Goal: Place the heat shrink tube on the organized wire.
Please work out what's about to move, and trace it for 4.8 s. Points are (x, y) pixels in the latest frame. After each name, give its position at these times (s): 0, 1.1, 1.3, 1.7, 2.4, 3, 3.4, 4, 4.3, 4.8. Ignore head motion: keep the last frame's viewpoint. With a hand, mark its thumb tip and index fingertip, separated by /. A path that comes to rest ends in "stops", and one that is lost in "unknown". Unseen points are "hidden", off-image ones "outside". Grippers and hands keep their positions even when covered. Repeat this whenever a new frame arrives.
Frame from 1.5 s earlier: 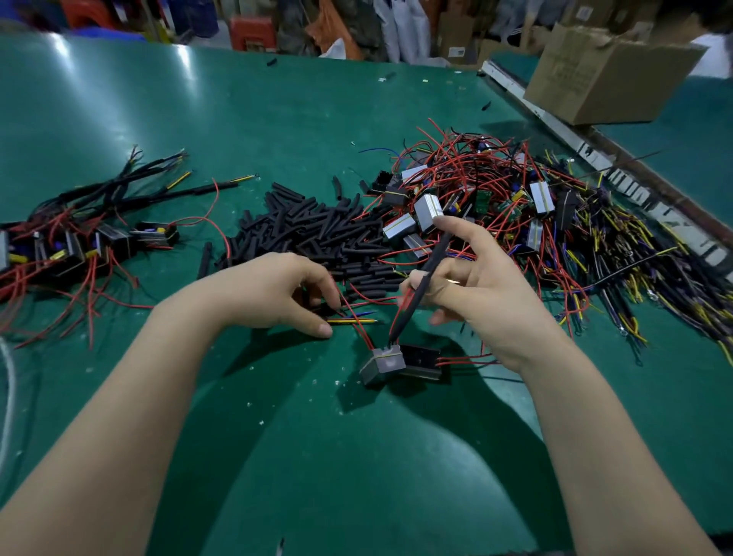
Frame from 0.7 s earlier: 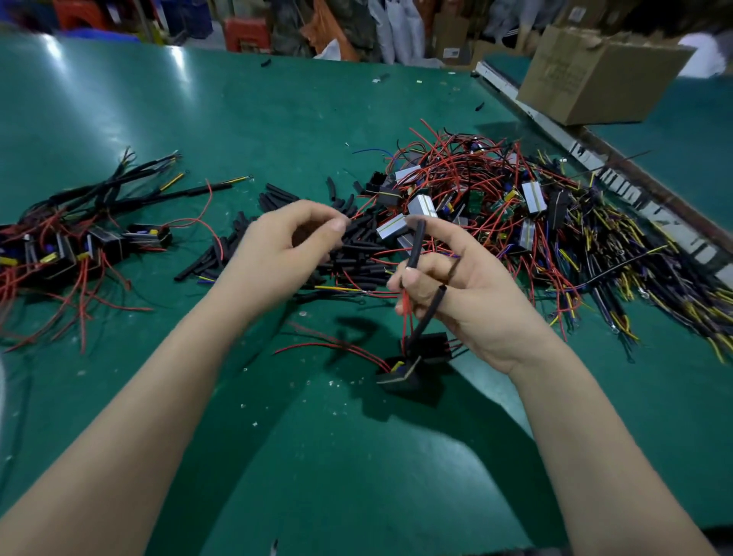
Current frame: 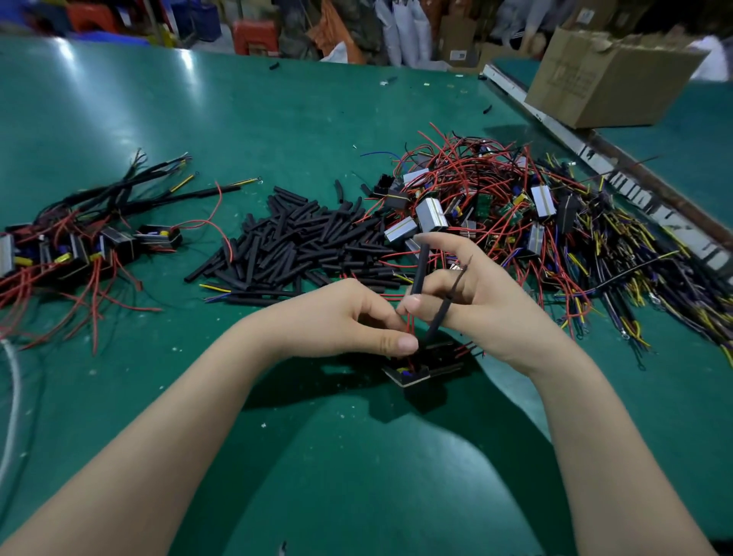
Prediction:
black and silver module with red wires: (421, 365) (421, 384) (419, 381) (419, 382) (416, 380) (417, 382) (416, 383) (414, 377) stops
black heat shrink tube: (420, 269) (416, 331) (415, 326) (411, 329) (407, 323) (406, 323) (410, 326) (408, 320) stops
black cable with yellow and purple wires: hidden hidden hidden (445, 286) (445, 252) (443, 241) (440, 252) (435, 252) stops
left hand: (420, 348)/(412, 357) (434, 327)/(405, 343) (421, 277)/(423, 295) (421, 283)/(424, 294) (415, 279)/(417, 290) (415, 276)/(418, 290) (418, 261)/(436, 272) (421, 258)/(430, 267) (419, 261)/(428, 265) (419, 264)/(425, 265)
right hand: (407, 306)/(410, 239) (417, 263)/(409, 275) (446, 233)/(423, 252) (426, 290)/(426, 277) (440, 253)/(431, 253) (451, 249)/(445, 246) (442, 257)/(436, 242) (444, 251)/(439, 258) (440, 252)/(434, 262) (435, 257)/(432, 265)

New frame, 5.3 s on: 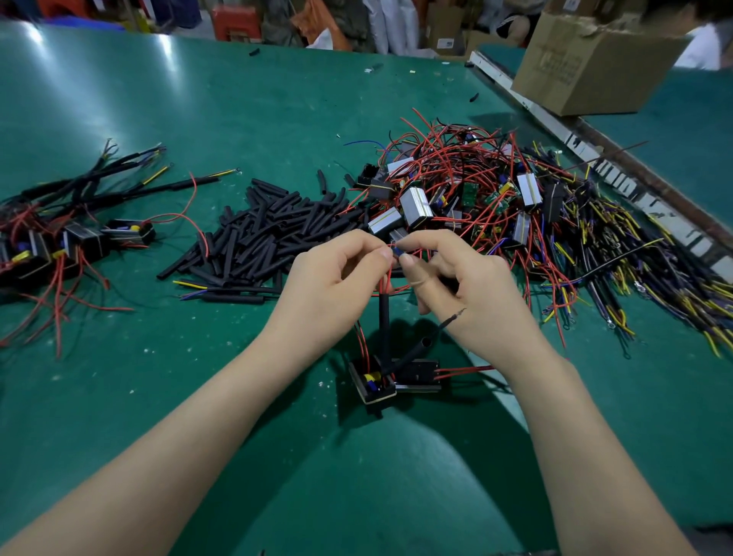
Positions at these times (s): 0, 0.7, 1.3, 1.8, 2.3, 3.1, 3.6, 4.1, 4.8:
black and silver module with red wires: (392, 378) (384, 370) (375, 366) (359, 366) (352, 364) (330, 366) (329, 358) (318, 364) (320, 367)
black heat shrink tube: (384, 322) (373, 313) (368, 314) (359, 314) hidden hidden hidden hidden hidden
black cable with yellow and purple wires: (401, 252) hidden hidden (393, 248) (407, 258) (428, 273) (431, 279) stops
left hand: (389, 249)/(398, 267) (374, 242)/(394, 258) (375, 245)/(390, 269) (377, 247)/(389, 266) (389, 250)/(391, 272) (381, 263)/(380, 278) (383, 257)/(376, 269) (381, 266)/(373, 283) (381, 267)/(380, 284)
right hand: (407, 256)/(398, 245) (401, 257)/(390, 242) (413, 254)/(385, 235) (413, 247)/(384, 235) (415, 246)/(390, 237) (394, 268)/(395, 253) (392, 270)/(389, 264) (401, 282)/(398, 277) (398, 287)/(392, 273)

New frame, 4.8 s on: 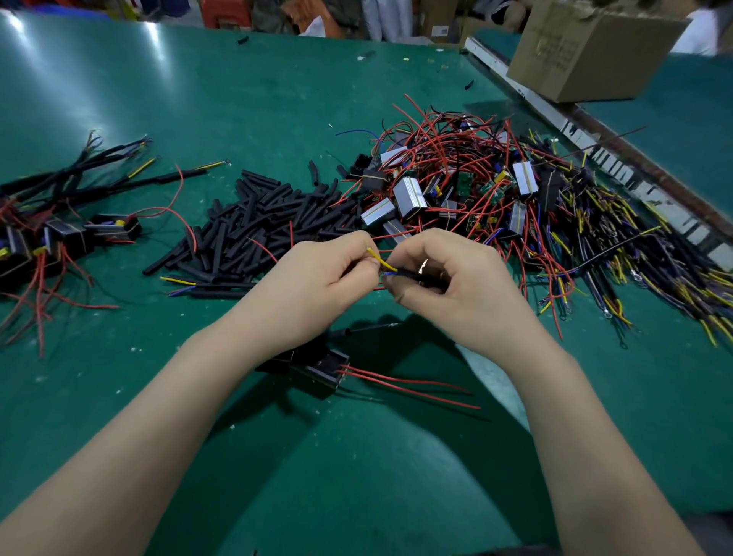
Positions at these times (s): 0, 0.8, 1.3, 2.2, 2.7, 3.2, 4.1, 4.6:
black and silver module with red wires: (312, 363) (318, 362) (330, 354) (344, 350) (344, 344) (341, 339) (322, 350) (330, 348)
black cable with yellow and purple wires: (424, 277) (415, 264) (431, 258) (430, 242) (438, 319) (425, 325) (379, 336) (420, 328)
left hand: (372, 261)/(372, 278) (365, 251)/(381, 270) (380, 245)/(393, 261) (382, 240)/(389, 264) (378, 250)/(385, 262) (380, 253)/(387, 257) (370, 257)/(370, 274) (371, 242)/(381, 255)
right hand: (390, 281)/(384, 267) (389, 265)/(380, 246) (385, 243)/(379, 252) (403, 225)/(405, 231) (400, 244)/(381, 240) (400, 246)/(384, 246) (390, 252)/(383, 254) (390, 258)/(376, 264)

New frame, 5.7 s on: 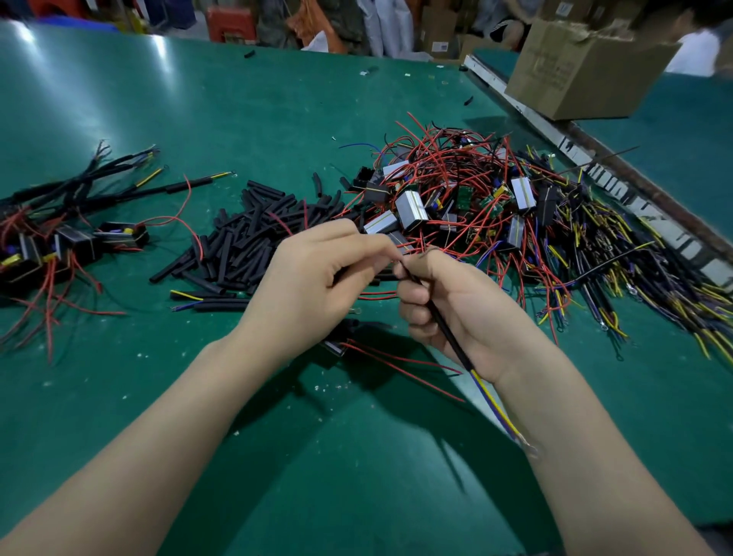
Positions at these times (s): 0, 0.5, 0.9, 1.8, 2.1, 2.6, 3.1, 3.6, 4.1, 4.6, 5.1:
black and silver module with red wires: (332, 344) (343, 351) (333, 355) (344, 342) (336, 350) (336, 359) (337, 364) (337, 360) (339, 359) (340, 362) (341, 365)
black heat shrink tube: hidden (342, 319) (332, 308) (333, 316) (334, 319) (336, 315) (336, 322) (333, 332) hidden hidden hidden
black cable with yellow and purple wires: (451, 340) (463, 343) (474, 372) (470, 368) (446, 268) (449, 268) (438, 277) (448, 321) (453, 316) (476, 351) (446, 273)
left hand: (381, 250)/(391, 250) (392, 254)/(400, 265) (382, 258)/(389, 279) (389, 252)/(398, 244) (392, 260)/(404, 261) (385, 259)/(399, 271) (389, 258)/(397, 282) (393, 269)/(390, 272) (390, 256)/(388, 256) (391, 256)/(398, 253) (395, 250)/(398, 258)
right hand: (399, 262)/(398, 277) (404, 244)/(410, 270) (388, 259)/(394, 275) (404, 241)/(401, 258) (415, 241)/(412, 244) (410, 244)/(398, 251) (394, 257)/(391, 262) (398, 249)/(389, 261) (407, 256)/(400, 279) (399, 256)/(394, 264) (399, 260)/(395, 265)

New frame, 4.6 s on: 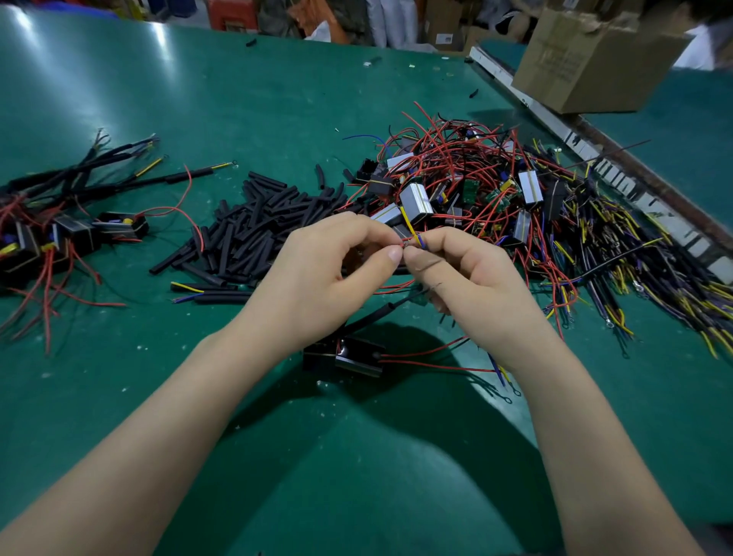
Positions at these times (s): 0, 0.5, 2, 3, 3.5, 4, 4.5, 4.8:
black and silver module with red wires: (344, 357) (344, 359) (335, 349) (341, 333) (338, 346) (326, 354) (314, 347) (323, 353)
black cable with yellow and purple wires: (481, 347) (453, 268) (444, 268) (469, 338) (490, 366) (430, 272) (403, 272) (404, 270)
left hand: (397, 249)/(403, 247) (400, 243)/(403, 251) (392, 252)/(403, 263) (390, 239)/(393, 228) (390, 241)/(388, 244) (383, 256)/(377, 262) (394, 236)/(387, 251) (398, 286)/(393, 298)
right hand: (404, 249)/(399, 258) (405, 254)/(400, 259) (404, 251)/(396, 237) (402, 252)/(395, 261) (400, 248)/(401, 252) (394, 259)/(395, 259) stops

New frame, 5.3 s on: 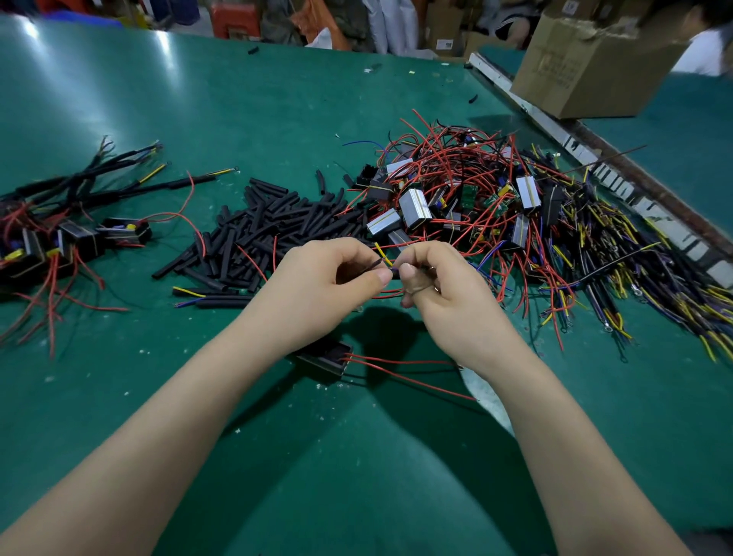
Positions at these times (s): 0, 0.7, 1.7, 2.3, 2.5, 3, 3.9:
black cable with yellow and purple wires: (399, 271) (390, 268) (392, 263) stops
left hand: (392, 273)/(388, 281) (389, 272)/(385, 279) (377, 270)/(386, 265) (384, 260)/(391, 258) (383, 256)/(393, 253) (381, 257)/(392, 250) (384, 260)/(395, 266)
right hand: (402, 263)/(394, 269) (397, 266)/(387, 268) (395, 259)/(389, 260) (393, 259)/(384, 260) (390, 257)/(382, 259) (386, 256)/(382, 258) (382, 262)/(394, 243)

